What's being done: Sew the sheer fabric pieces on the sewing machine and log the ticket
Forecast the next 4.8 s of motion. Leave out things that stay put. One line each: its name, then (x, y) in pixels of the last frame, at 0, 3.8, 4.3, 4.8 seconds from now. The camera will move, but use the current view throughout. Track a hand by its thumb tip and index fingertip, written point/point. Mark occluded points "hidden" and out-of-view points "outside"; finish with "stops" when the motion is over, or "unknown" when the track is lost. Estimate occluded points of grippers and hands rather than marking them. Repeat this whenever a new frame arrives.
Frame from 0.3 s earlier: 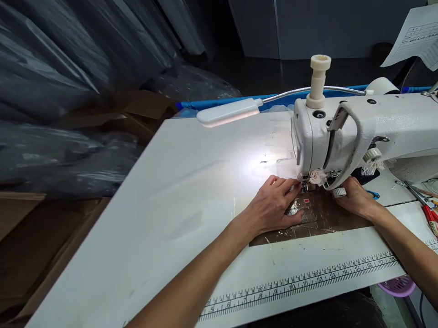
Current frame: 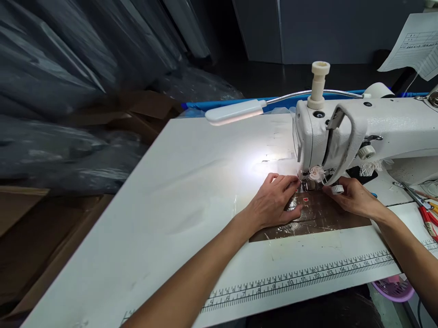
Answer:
left hand: (302, 203)/(301, 187) (240, 155)/(244, 150) (263, 156)/(263, 157) (170, 191)/(171, 191)

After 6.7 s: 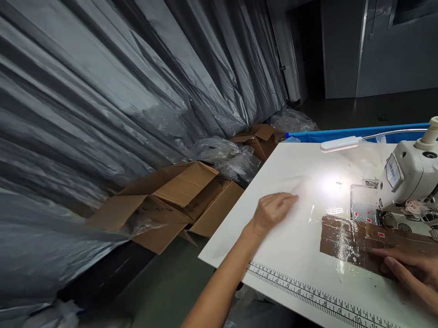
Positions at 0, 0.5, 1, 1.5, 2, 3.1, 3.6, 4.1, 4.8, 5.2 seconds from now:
sheer white fabric piece: (296, 191) (332, 215) (388, 252) (385, 242) (383, 243) (395, 251) (367, 237) stops
left hand: (291, 200)/(298, 201) (429, 318)/(437, 273) (373, 235)/(367, 235) (370, 215)/(353, 216) (373, 217)/(354, 217) (385, 272)/(381, 246) (361, 235)/(356, 218) (357, 228)/(348, 210) stops
right hand: (386, 261)/(366, 253) (386, 279)/(368, 275) (412, 258)/(395, 246) (417, 226)/(409, 236) (402, 243)/(400, 242) (390, 244)/(395, 242) (393, 246)/(376, 229) (395, 239)/(378, 224) (399, 245)/(378, 234) (395, 246)/(377, 236)

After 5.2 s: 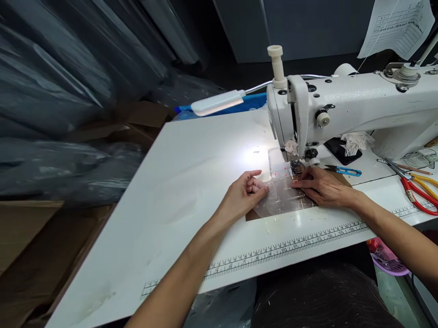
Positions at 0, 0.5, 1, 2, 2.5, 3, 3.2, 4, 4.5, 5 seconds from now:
sheer white fabric piece: (279, 192) (280, 193) (277, 192) (287, 190) (288, 191) (288, 191) (289, 190) (290, 188) (289, 183) (290, 180)
left hand: (272, 188)/(263, 173) (271, 188)/(264, 174) (264, 179)/(260, 170) (289, 182)/(292, 170) (288, 183)/(294, 171) (289, 184)/(294, 171) (289, 184)/(294, 171) (290, 190)/(294, 185) (291, 189)/(292, 178) (291, 181)/(290, 171)
right hand: (301, 188)/(289, 188) (304, 187)/(290, 187) (305, 197)/(291, 199) (302, 187)/(291, 186) (302, 188)/(290, 186) (302, 188)/(291, 186) (302, 188)/(291, 187) (303, 187)/(292, 186) (301, 185)/(290, 182) (301, 185)/(291, 178)

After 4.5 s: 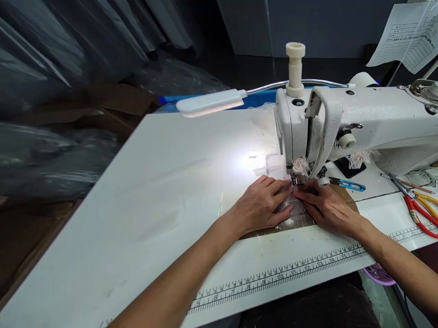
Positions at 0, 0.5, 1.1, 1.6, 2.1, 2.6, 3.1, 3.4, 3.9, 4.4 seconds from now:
sheer white fabric piece: (290, 197) (291, 193) (288, 193) (290, 190) (284, 183) (284, 184) (278, 176) (278, 174) (276, 170) (274, 167)
left hand: (292, 204)/(293, 191) (292, 194)/(291, 182) (284, 208)/(288, 202) (291, 209)/(297, 206) (293, 203)/(297, 205) (292, 203)/(294, 205) (290, 209)/(294, 204) (288, 208)/(292, 199) (287, 203)/(293, 189) (288, 200)/(292, 187)
right hand: (304, 200)/(291, 195) (303, 199)/(292, 191) (317, 187)/(307, 188) (310, 192)/(298, 193) (308, 195)/(295, 194) (309, 196)/(294, 195) (305, 195)/(292, 192) (306, 197)/(291, 191) (305, 196)/(293, 189) (314, 175)/(316, 186)

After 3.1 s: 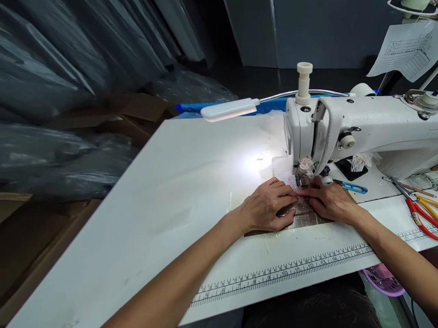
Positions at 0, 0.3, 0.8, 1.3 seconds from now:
sheer white fabric piece: (283, 177) (283, 175) (281, 171) (280, 168)
left hand: (294, 208)/(298, 204) (292, 207)/(296, 199) (291, 203)/(297, 189) (292, 200)/(296, 188)
right hand: (308, 196)/(296, 192) (309, 198)/(295, 191) (308, 196)/(297, 190) (317, 175)/(319, 187)

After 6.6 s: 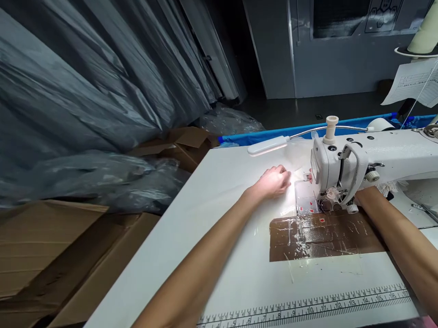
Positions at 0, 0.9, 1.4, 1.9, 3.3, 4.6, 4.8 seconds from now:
blue thread snips: hidden (378, 216) (382, 224) (353, 227) (321, 213) (327, 210) (328, 209)
sheer white fabric piece: (294, 177) (308, 196) (310, 206) (307, 211) (306, 206) (307, 207) (301, 215)
left hand: (288, 183)/(288, 181) (310, 193)/(310, 196) (306, 203)/(311, 201) (314, 218)/(313, 202) (316, 215)/(312, 194) (315, 215)/(312, 193) (311, 214)/(311, 197)

